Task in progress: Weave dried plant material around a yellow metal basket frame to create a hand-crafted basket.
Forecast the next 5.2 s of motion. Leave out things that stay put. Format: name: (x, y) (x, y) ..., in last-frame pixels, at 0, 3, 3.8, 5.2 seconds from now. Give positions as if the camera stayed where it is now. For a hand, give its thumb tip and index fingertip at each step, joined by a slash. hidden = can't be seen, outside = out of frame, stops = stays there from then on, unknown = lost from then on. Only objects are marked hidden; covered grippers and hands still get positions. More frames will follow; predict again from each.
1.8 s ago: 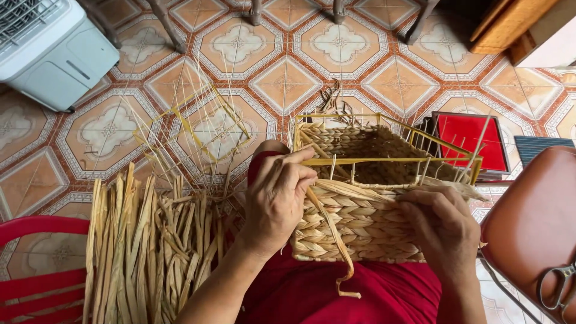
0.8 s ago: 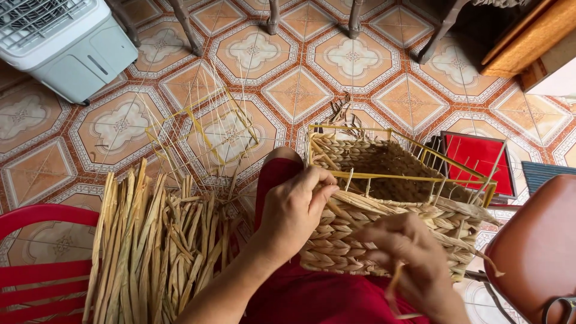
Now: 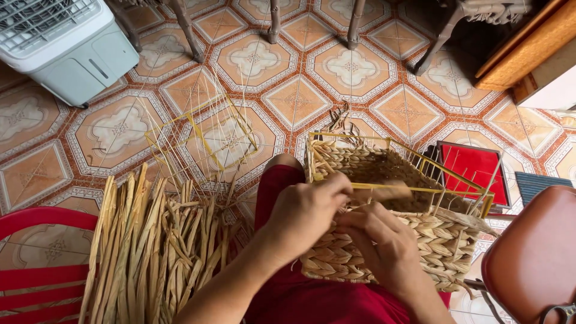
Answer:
woven basket with yellow metal frame: (392, 212) (379, 197) (379, 207) (394, 211)
short dried plant strand: (378, 192) (361, 212) (361, 212) hidden
long dried plant strand: hidden (220, 179) (376, 292) (459, 240)
left hand: (346, 195)/(342, 195) (204, 203)/(211, 198) (322, 306)/(328, 294) (346, 212)/(344, 209)
right hand: (346, 227)/(347, 217) (392, 248)/(374, 219) (439, 221)/(420, 210) (354, 214)/(365, 199)

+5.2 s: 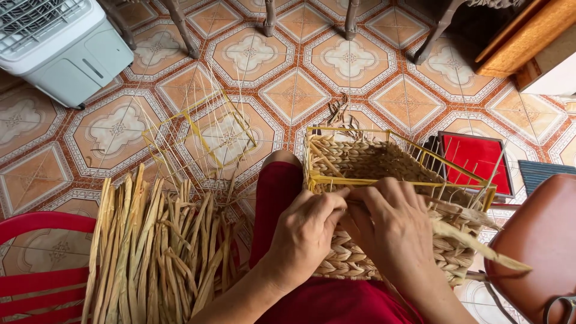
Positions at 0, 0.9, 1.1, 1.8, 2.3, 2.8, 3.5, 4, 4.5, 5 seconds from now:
woven basket with yellow metal frame: (392, 207) (388, 210) (390, 208) (391, 207) (393, 209) (371, 208) (400, 209) (391, 206) (392, 204) (388, 202)
metal scissors with gray handles: (563, 310) (563, 310) (563, 310) (563, 310) (563, 310) (563, 310) outside (530, 286) (471, 272) (400, 255)
short dried plant strand: hidden (370, 203) (315, 163) (314, 176) (369, 195) (384, 191) (395, 174) (334, 146) (308, 153) (321, 156)
long dried plant strand: (459, 236) (382, 230) (389, 234) (415, 249) (414, 258) (405, 281) (415, 262) (409, 254) (383, 243) (383, 243)
left hand: (343, 210)/(340, 207) (359, 214)/(352, 208) (365, 229)/(354, 217) (355, 197)/(348, 189) (382, 210)/(379, 196) (371, 203)/(368, 192) (358, 176)/(360, 185) (340, 161)/(349, 166) (342, 191)/(296, 149) (367, 203)/(331, 148)
right hand: (351, 212)/(361, 196) (378, 196)/(385, 178) (361, 219)/(356, 194) (366, 181)/(364, 188) (385, 184)/(377, 188) (380, 161)/(379, 154) (554, 314)/(575, 317) unknown

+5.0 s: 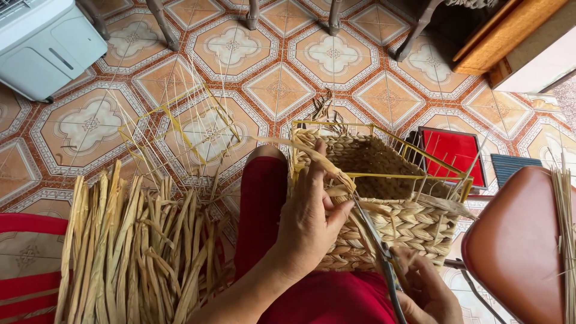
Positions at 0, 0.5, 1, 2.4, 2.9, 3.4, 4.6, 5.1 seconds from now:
metal scissors with gray handles: (383, 252) (380, 254) (378, 258) (567, 296) stops
short dried plant strand: (308, 153) (303, 164) (305, 165) (290, 169) (286, 200) (361, 269) (373, 257) (373, 257)
long dried plant strand: (367, 238) (367, 238) (367, 238) (359, 214) (474, 200) (461, 181) (338, 199) (341, 199)
left hand: (353, 201)/(318, 146) (346, 178)/(344, 169) (346, 179)/(343, 171) (341, 187)/(341, 178) (344, 195)/(345, 191) (362, 233)/(365, 222) (330, 198)/(322, 196) (329, 204)/(325, 188)
right hand: (393, 291)/(402, 252) (389, 292)/(397, 257) (380, 291)/(391, 255) (359, 220)/(363, 202) (367, 196)/(374, 181) (360, 195)/(359, 176) (334, 182)/(324, 168) (327, 170)/(325, 176)

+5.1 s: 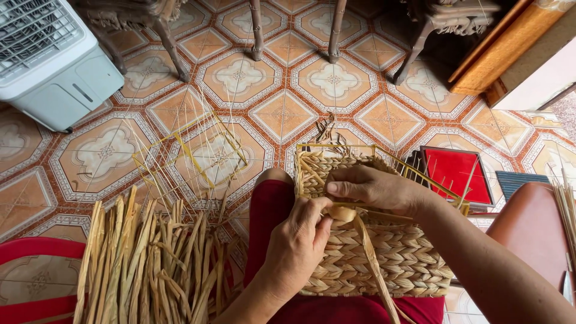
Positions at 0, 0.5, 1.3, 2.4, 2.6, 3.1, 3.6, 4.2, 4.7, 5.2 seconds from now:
short dried plant strand: (375, 268) (375, 268) (375, 268) (375, 268) (375, 268) (326, 264) (354, 183) (268, 210) (268, 210) (273, 210)
long dried plant strand: (342, 213) (345, 214) (336, 221) (298, 233) (278, 255) (299, 280) (314, 278) (317, 279) (303, 311) (287, 228)
left hand: (331, 219)/(326, 203) (335, 217)/(331, 211) (332, 233)/(323, 227) (286, 258)/(276, 258) (267, 280)/(252, 273) outside (336, 222)/(332, 216) (313, 216)/(305, 205) (317, 236)/(314, 204) (293, 235)/(296, 236)
right hand: (328, 186)/(327, 192) (327, 184)/(326, 193) (328, 172)/(331, 170) (368, 175)/(360, 171) (381, 221)/(376, 204) (350, 232)/(341, 214) (358, 213)/(359, 205) (342, 218)/(342, 209) (349, 205)/(347, 196) (363, 220)/(366, 206)

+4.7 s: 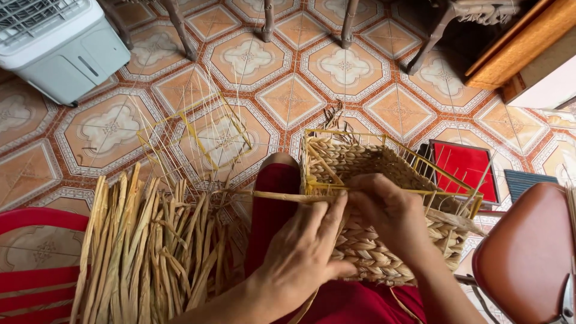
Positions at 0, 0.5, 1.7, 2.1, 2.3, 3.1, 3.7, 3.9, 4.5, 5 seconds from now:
short dried plant strand: (277, 196) (283, 197) hidden hidden hidden hidden (310, 172) (311, 172) (332, 178) (305, 187)
long dried plant strand: (311, 297) (296, 215) (255, 212) (337, 260) (266, 243) (207, 237) (199, 272) (295, 232) stops
left hand: (326, 225)/(325, 193) (302, 222)/(305, 224) (306, 203)/(306, 199) (332, 206)/(331, 202) (332, 221)/(331, 214) (309, 223)/(305, 206) (310, 225)/(311, 218) (307, 199)/(314, 192) (316, 195)/(322, 194) (304, 193)/(301, 192)
right hand: (360, 196)/(358, 186) (373, 212)/(377, 197) (347, 208)/(346, 196) (354, 204)/(350, 196) (341, 203)/(339, 192) (351, 207)/(346, 195) (332, 206)/(331, 191) (333, 223)/(323, 196) (364, 226)/(351, 210) (410, 235)/(400, 229)

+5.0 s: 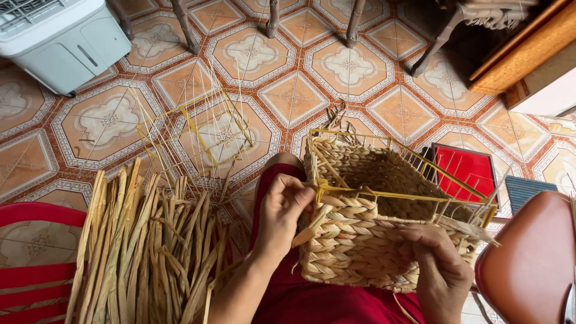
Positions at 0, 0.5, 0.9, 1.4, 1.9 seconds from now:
short dried plant strand: (311, 187) (301, 193) (273, 201) (272, 198) hidden
long dried plant strand: (304, 234) (304, 234) (304, 234) (303, 224) (305, 189)
left hand: (310, 193)/(306, 192) (283, 186)/(290, 186) (238, 210)/(235, 194) (314, 234)/(301, 220) (313, 197)/(307, 193)
right hand: (417, 239)/(407, 233) (417, 242)/(409, 233) (347, 203)/(343, 162) (342, 204)/(321, 164) (322, 200)/(323, 173)

